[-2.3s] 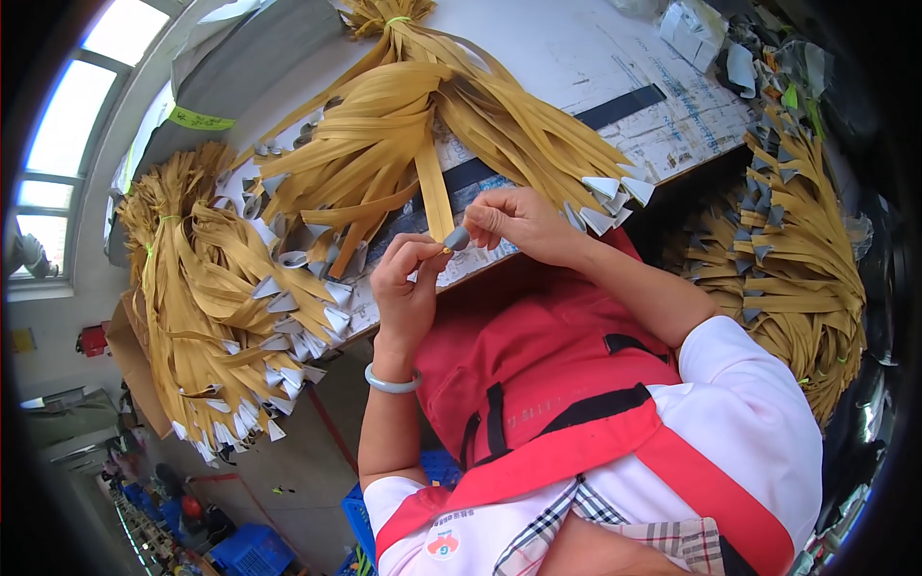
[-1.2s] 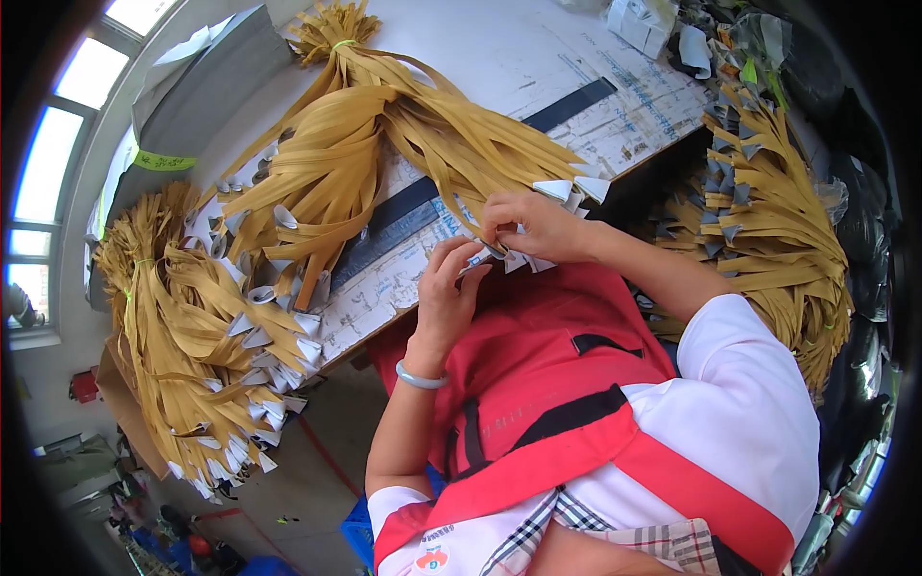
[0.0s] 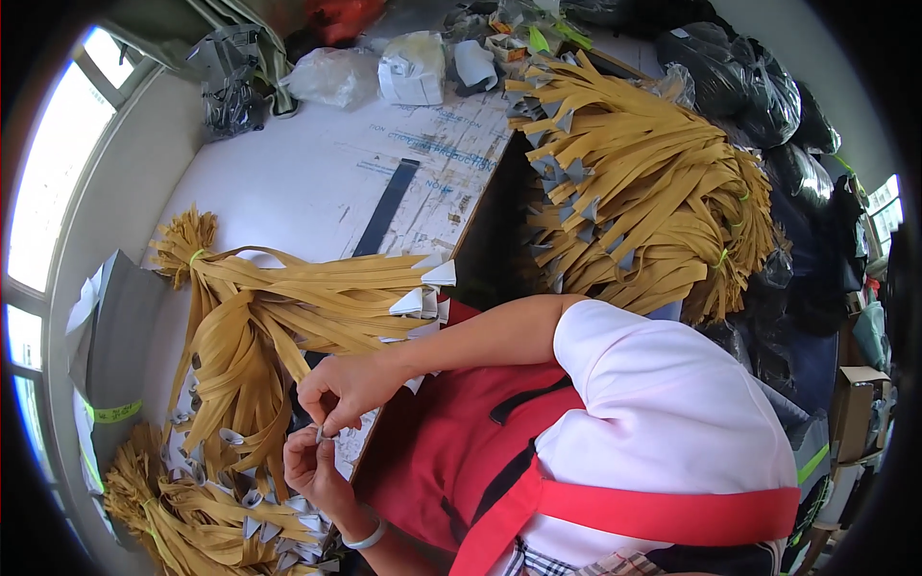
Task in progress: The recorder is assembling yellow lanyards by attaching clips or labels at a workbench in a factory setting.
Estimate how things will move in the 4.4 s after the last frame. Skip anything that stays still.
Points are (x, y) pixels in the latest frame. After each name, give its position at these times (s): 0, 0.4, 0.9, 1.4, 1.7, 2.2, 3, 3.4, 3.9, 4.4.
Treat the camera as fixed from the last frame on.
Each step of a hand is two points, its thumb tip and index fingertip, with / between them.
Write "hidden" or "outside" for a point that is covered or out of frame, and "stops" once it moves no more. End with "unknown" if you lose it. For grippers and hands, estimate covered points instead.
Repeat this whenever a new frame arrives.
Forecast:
yellow strap with grey tip: (290, 353) (291, 350) (234, 433) hidden hidden hidden hidden hidden hidden hidden
yellow strap with grey tip: hidden hidden hidden hidden hidden (345, 340) (319, 356) (292, 359) stops
left hand: (327, 439)/(316, 441) (344, 428)/(328, 419) (244, 504)/(250, 507) (307, 455)/(308, 458) (262, 472)/(259, 472) (363, 420)/(360, 416) (401, 407)/(380, 396) (355, 422)/(348, 424) (357, 430)/(347, 423) (355, 428)/(343, 430)
right hand: (336, 443)/(339, 430) (341, 415)/(339, 411) (359, 341)/(370, 336) (392, 376)/(391, 360) (405, 382)/(398, 362) (411, 366)/(407, 355) (388, 397)/(384, 390) (362, 417)/(353, 408) (361, 428)/(354, 418) (354, 429)/(354, 419)

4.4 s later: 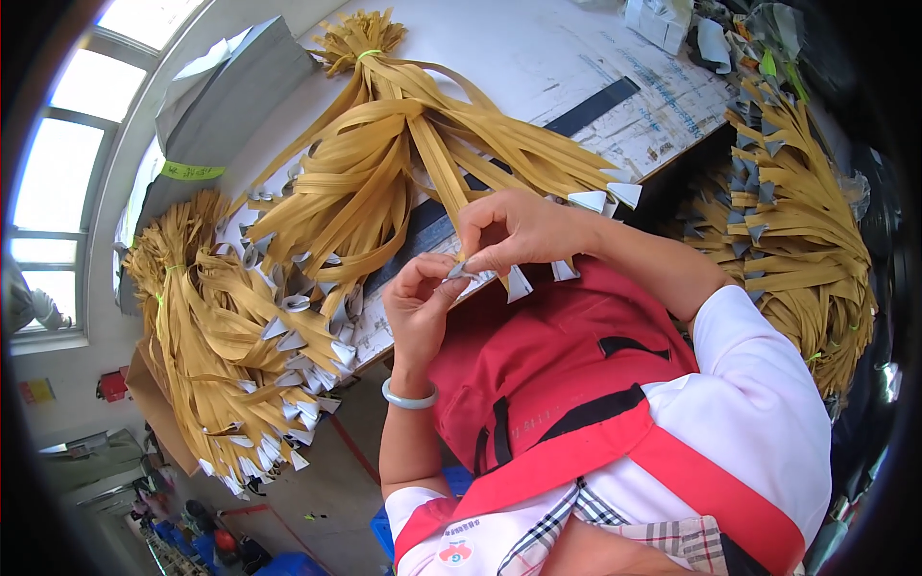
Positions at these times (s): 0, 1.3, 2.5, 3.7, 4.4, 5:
yellow strap with grey tip: hidden (472, 215) (439, 214) (309, 246) hidden hidden
yellow strap with grey tip: hidden hidden hidden (393, 220) (411, 222) (431, 213)
left hand: (468, 280)/(455, 275) (475, 296)/(473, 288) (458, 293)/(448, 286) (292, 327)/(289, 324) (488, 285)/(481, 274) (478, 302)/(474, 292)
right hand: (475, 279)/(478, 270) (514, 286)/(515, 278) (468, 290)/(470, 283) (518, 227)/(521, 218) (496, 277)/(494, 266) (492, 301)/(488, 287)

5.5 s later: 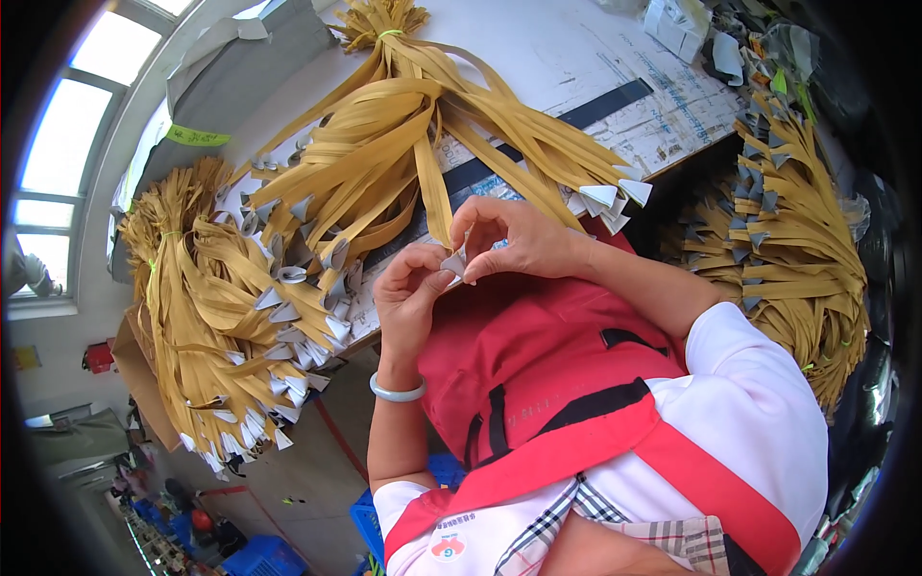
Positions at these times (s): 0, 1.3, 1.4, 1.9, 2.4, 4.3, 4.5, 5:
yellow strap with grey tip: (431, 180) (431, 197) (387, 195) hidden hidden hidden hidden hidden
yellow strap with grey tip: hidden hidden hidden (538, 178) (538, 178) (545, 193) (539, 192) (496, 175)
left hand: (453, 275)/(443, 271) (439, 278)/(437, 276) (338, 284)/(338, 281) (524, 280)/(531, 263) (494, 275)/(490, 270) (509, 284)/(516, 268) (549, 290)/(561, 267) (510, 291)/(509, 279)
right hand: (468, 279)/(463, 258) (482, 251)/(488, 255) (524, 215)/(533, 223) (573, 269)/(577, 261) (514, 272)/(510, 263) (556, 275)/(557, 267) (575, 288)/(577, 282) (533, 281)/(523, 272)

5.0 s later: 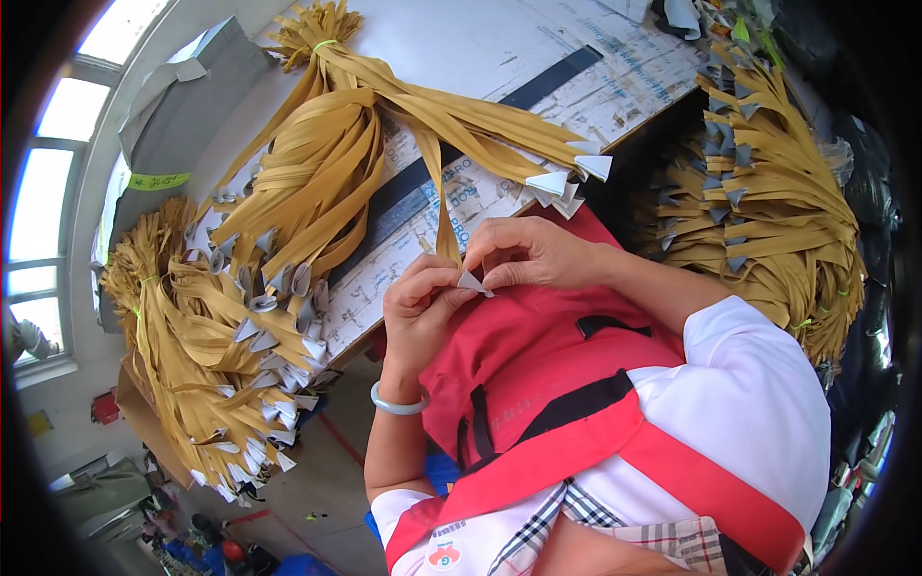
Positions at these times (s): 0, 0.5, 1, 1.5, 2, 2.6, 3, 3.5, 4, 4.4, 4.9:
yellow strap with grey tip: (436, 176) (424, 172) (423, 175) (411, 179) (417, 182) (414, 185) (418, 185) (414, 198) (417, 189) (377, 204) (378, 222)
left hand: (468, 293)/(465, 281) (441, 298)/(435, 289) (434, 293)/(431, 287) (447, 284)/(443, 279) (433, 291)/(433, 286) (431, 292)/(431, 288) (437, 298)/(436, 294) (454, 304)/(443, 299) (442, 292)/(436, 280) (347, 319)/(343, 322) (448, 269)/(450, 260)
right hand: (487, 281)/(476, 272) (451, 299)/(447, 279) (447, 294)/(456, 282) (443, 237)/(443, 233) (445, 279)/(448, 278) (441, 287)/(450, 278) (447, 303)/(456, 294) (457, 296)/(466, 285) (454, 269)/(457, 263) (485, 271)/(495, 268) (524, 211)/(516, 204)

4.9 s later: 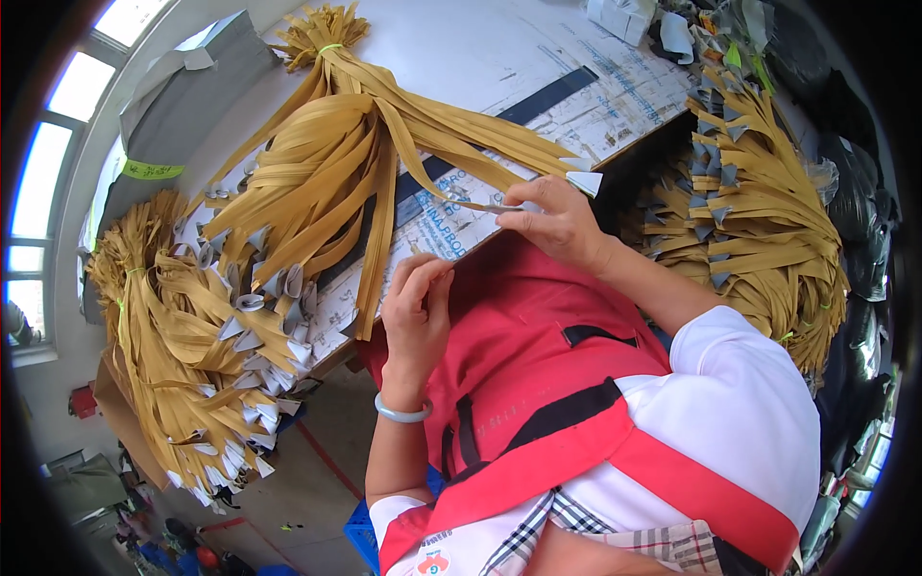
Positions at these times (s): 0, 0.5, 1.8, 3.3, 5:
yellow strap with grey tip: (418, 170) (430, 177) (397, 162) hidden hidden
yellow strap with grey tip: hidden hidden hidden (437, 179) (380, 175)
left hand: (441, 274)/(443, 265) (472, 266)/(482, 245) (417, 273)/(412, 264) (440, 273)/(440, 257) (397, 270)/(392, 265)
right hand: (517, 221)/(510, 213) (491, 265)/(493, 260) (431, 272)/(433, 263) (520, 238)/(525, 228) (413, 276)/(411, 250)

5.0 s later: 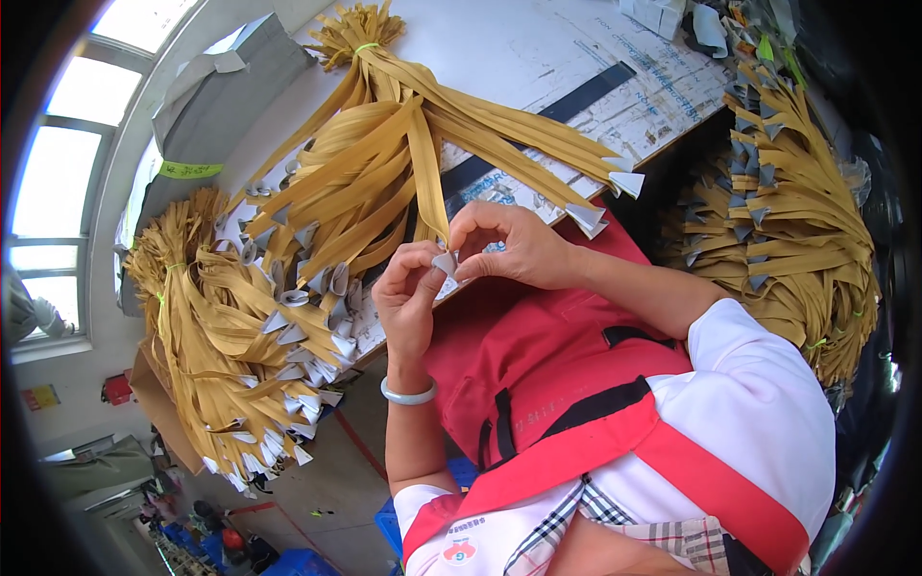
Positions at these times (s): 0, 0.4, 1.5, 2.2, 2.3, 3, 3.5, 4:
yellow strap with grey tip: (426, 176) (428, 183) (452, 173) (354, 229) hidden hidden hidden hidden
yellow strap with grey tip: (519, 167) (519, 167) (519, 167) (515, 164) (516, 164) (451, 173) (438, 177) (444, 188)
left hand: (444, 269)/(439, 264) (437, 261)/(431, 261) (454, 264)/(452, 256) (323, 315)/(320, 310) (394, 297)/(392, 289) (488, 272)/(479, 264) (467, 253)/(464, 254) (461, 268)/(462, 270)
right hand: (461, 276)/(458, 250) (454, 273)/(458, 260) (464, 248)/(469, 242) (591, 217)/(597, 213) (591, 225)/(596, 218) (503, 269)/(504, 255) (480, 238)/(483, 230) (477, 241)/(485, 251)

